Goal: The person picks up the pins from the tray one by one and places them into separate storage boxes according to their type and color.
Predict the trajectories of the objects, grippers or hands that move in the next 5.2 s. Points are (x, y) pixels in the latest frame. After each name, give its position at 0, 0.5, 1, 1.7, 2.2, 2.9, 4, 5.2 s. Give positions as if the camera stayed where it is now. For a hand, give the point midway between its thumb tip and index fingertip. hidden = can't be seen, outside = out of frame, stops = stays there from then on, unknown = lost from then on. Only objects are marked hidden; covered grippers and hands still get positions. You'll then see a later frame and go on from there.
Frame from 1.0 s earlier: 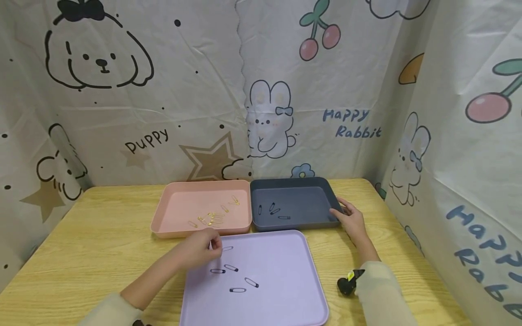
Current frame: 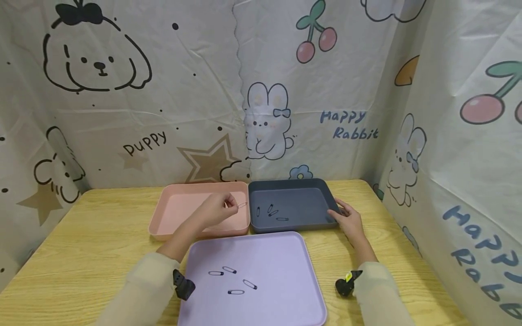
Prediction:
black safety pin: (242, 206) (253, 193) (260, 190) (264, 192) (263, 195) (261, 198) (260, 203) (260, 203)
left hand: (235, 208) (246, 196) (255, 189) (258, 193) (257, 196) (257, 195) (250, 202) (223, 236)

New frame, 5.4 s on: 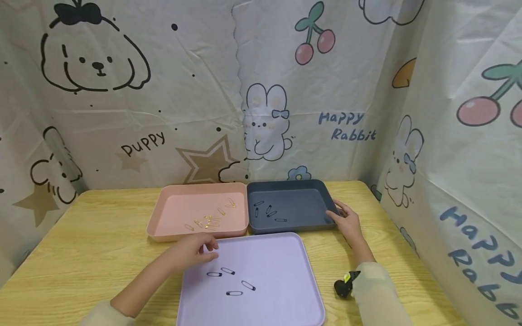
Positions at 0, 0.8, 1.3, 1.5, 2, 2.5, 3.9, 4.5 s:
black safety pin: (214, 273) (215, 275) (215, 274) (217, 264) (230, 238) (254, 209) (288, 191) (288, 194)
left hand: (218, 250) (214, 272) (213, 269) (213, 262) (227, 235) (250, 210) (284, 195) (285, 198)

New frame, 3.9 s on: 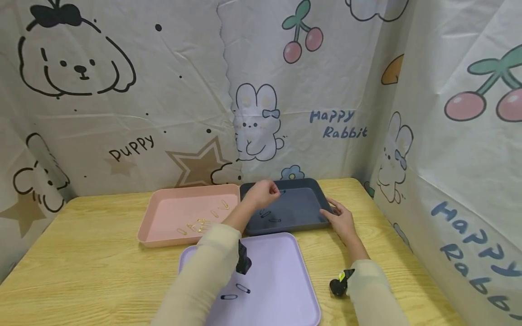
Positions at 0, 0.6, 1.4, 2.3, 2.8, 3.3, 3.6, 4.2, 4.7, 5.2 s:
black safety pin: (281, 191) (281, 195) (278, 198) (275, 200) (271, 208) stops
left hand: (276, 195) (278, 198) (274, 200) (274, 198) (266, 204) (255, 213) (247, 222) (225, 238) (217, 263) (217, 272)

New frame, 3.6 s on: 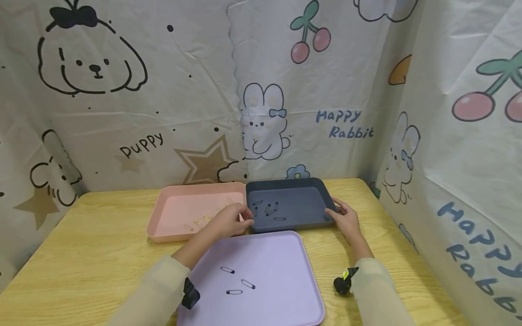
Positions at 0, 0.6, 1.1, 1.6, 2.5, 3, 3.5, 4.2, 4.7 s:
black safety pin: (228, 270) (228, 270) (228, 270) (229, 270) (229, 279) (232, 279) (234, 276) (257, 229) (270, 208)
left hand: (252, 220) (232, 235) (223, 259) (223, 267) (227, 271) (230, 275) (230, 272) (253, 228) (266, 211)

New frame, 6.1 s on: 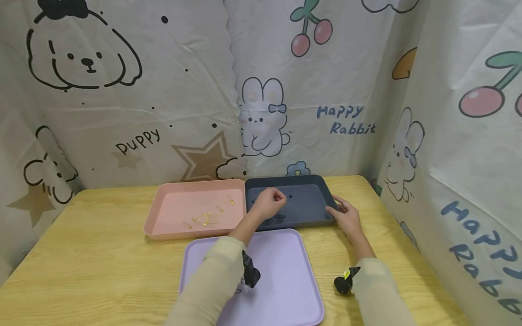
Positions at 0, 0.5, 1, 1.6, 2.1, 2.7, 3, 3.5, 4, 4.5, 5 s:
black safety pin: (287, 197) (283, 200) (282, 203) (282, 206) (281, 209) stops
left hand: (283, 200) (281, 202) (280, 205) (279, 208) (279, 208) (280, 205) (282, 203) (277, 209) (266, 225) (254, 249) (235, 278)

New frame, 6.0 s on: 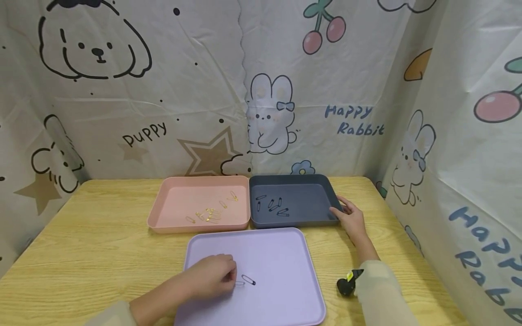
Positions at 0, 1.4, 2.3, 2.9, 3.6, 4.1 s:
black safety pin: (238, 283) (256, 228) (289, 198) (295, 194) (290, 197) (288, 202)
left hand: (231, 277) (251, 228) (283, 200) (287, 196) (284, 201) (281, 204)

